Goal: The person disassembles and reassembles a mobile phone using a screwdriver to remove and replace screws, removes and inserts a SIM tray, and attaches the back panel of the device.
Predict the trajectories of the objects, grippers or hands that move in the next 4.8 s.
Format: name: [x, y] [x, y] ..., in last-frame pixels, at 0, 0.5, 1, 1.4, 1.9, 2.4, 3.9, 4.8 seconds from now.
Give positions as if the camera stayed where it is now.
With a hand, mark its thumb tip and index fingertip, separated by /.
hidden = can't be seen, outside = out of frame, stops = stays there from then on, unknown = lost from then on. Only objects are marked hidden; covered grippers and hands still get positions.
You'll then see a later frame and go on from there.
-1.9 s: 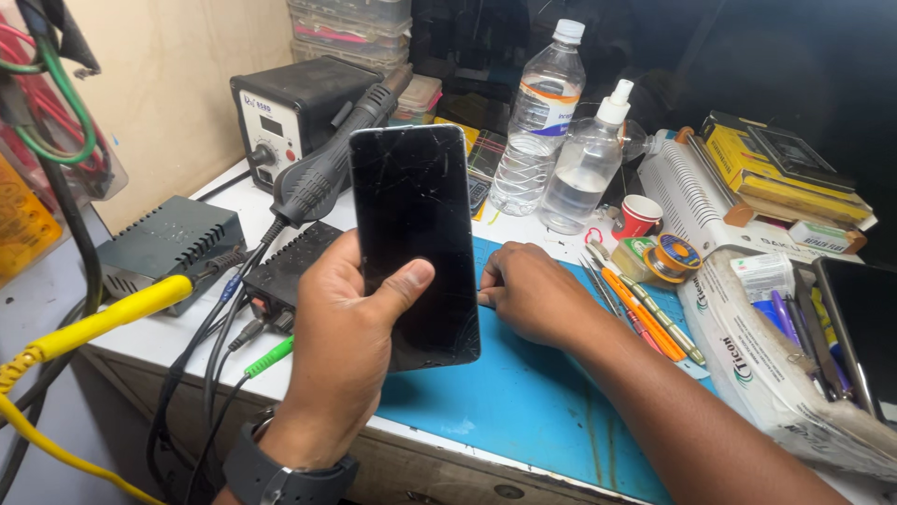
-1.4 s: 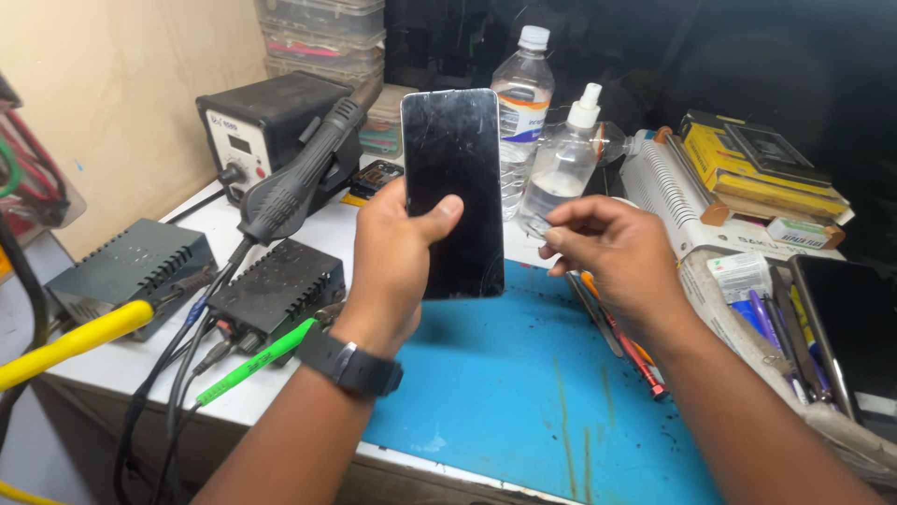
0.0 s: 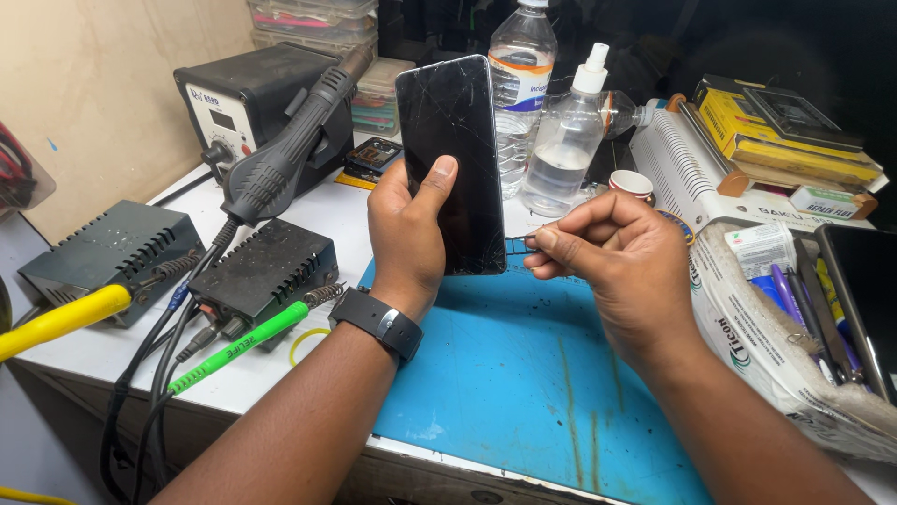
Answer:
small SIM tray: [520, 245] [522, 247] [537, 237] [545, 234] [524, 233] [522, 238] [521, 257] [519, 259]
right hand: [548, 232]/[557, 225] [551, 233]/[563, 225] [562, 228]/[558, 211] [565, 223]/[562, 209] [547, 242]/[552, 217] [540, 248]/[554, 219] [542, 264]/[547, 243] [542, 259]/[540, 242]

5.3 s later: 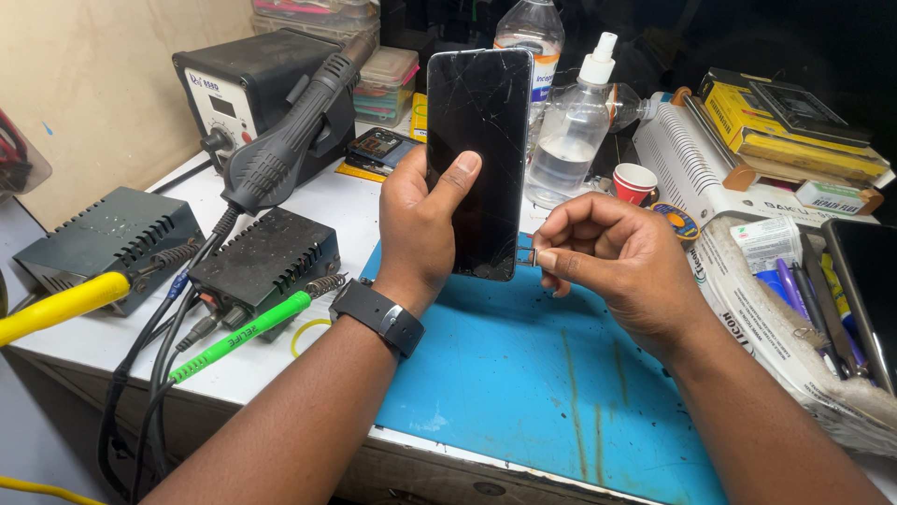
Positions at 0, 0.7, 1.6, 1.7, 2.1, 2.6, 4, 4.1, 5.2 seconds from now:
blue smartphone with cracked screen: [476, 166] [486, 169] [489, 171] [489, 171] [491, 173] [493, 173] [495, 170] [493, 171] [584, 192]
left hand: [470, 154]/[481, 159] [475, 157]/[486, 162] [477, 159]/[493, 165] [478, 158]/[493, 166] [480, 160]/[492, 166] [481, 161]/[494, 167] [483, 161]/[495, 171] [482, 160]/[495, 169] [501, 188]/[490, 154]
right hand: [542, 258]/[544, 239] [534, 263]/[536, 240] [534, 262]/[537, 236] [535, 263]/[537, 237] [533, 264]/[536, 238] [534, 264]/[534, 232] [538, 262]/[537, 224] [542, 263]/[539, 222] [635, 204]/[653, 195]

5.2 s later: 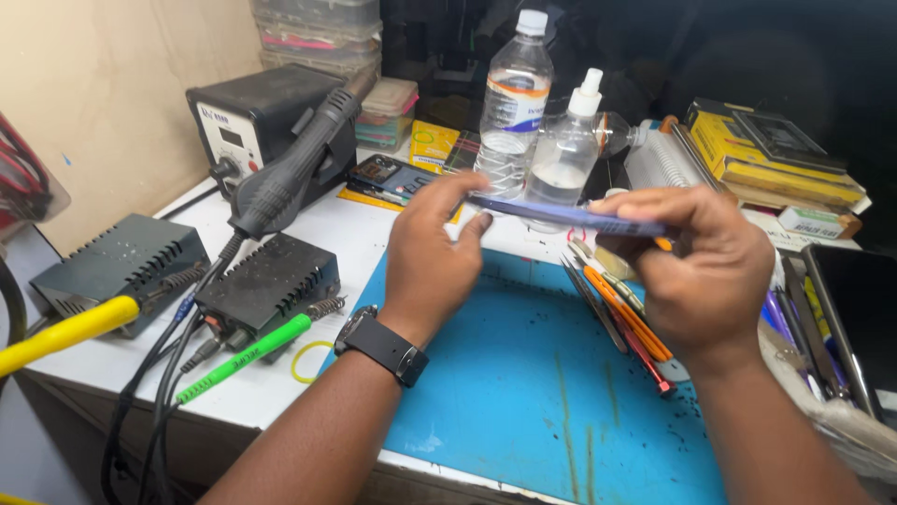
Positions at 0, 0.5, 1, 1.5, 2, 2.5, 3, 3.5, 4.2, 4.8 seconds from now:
blue smartphone with cracked screen: [565, 216] [468, 196] [442, 196] [529, 232] [532, 211] [485, 195] [512, 209] [531, 229] [554, 259] [554, 262]
left hand: [487, 212]/[477, 180] [460, 188]/[471, 169] [442, 194]/[446, 156] [509, 222]/[500, 145] [510, 226]/[515, 215] [478, 203]/[459, 198] [496, 204]/[511, 192] [512, 227]/[532, 212] [532, 254]/[551, 235] [537, 260]/[555, 241]
right hand: [612, 227]/[628, 220] [548, 274]/[519, 249] [674, 183]/[650, 189] [514, 263]/[516, 230] [544, 240]/[547, 219] [545, 235]/[554, 241] [564, 209]/[564, 188] [573, 224]/[561, 221] [577, 232]/[570, 223] [592, 226]/[582, 216]

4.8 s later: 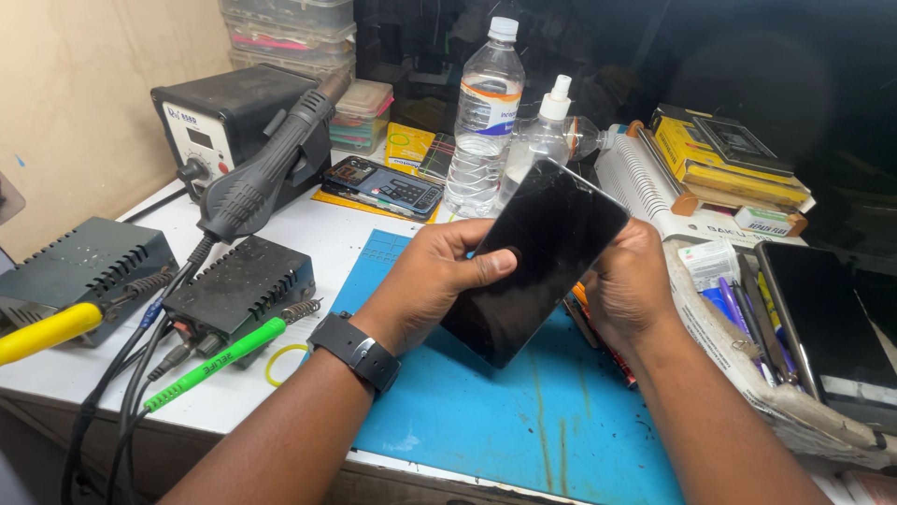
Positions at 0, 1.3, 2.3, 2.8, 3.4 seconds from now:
blue smartphone with cracked screen: [533, 261] [537, 261] [518, 236] [480, 197] [503, 219]
red rubber band: hidden hidden [594, 208] [509, 199] [514, 220]
left hand: [515, 259]/[533, 241] [511, 256]/[533, 233] [504, 243]/[511, 229] [463, 202]/[476, 188] [486, 218]/[494, 210]
right hand: [568, 225]/[559, 216] [626, 214]/[590, 202] [571, 232]/[570, 168] [478, 278]/[490, 191] [549, 219]/[540, 203]

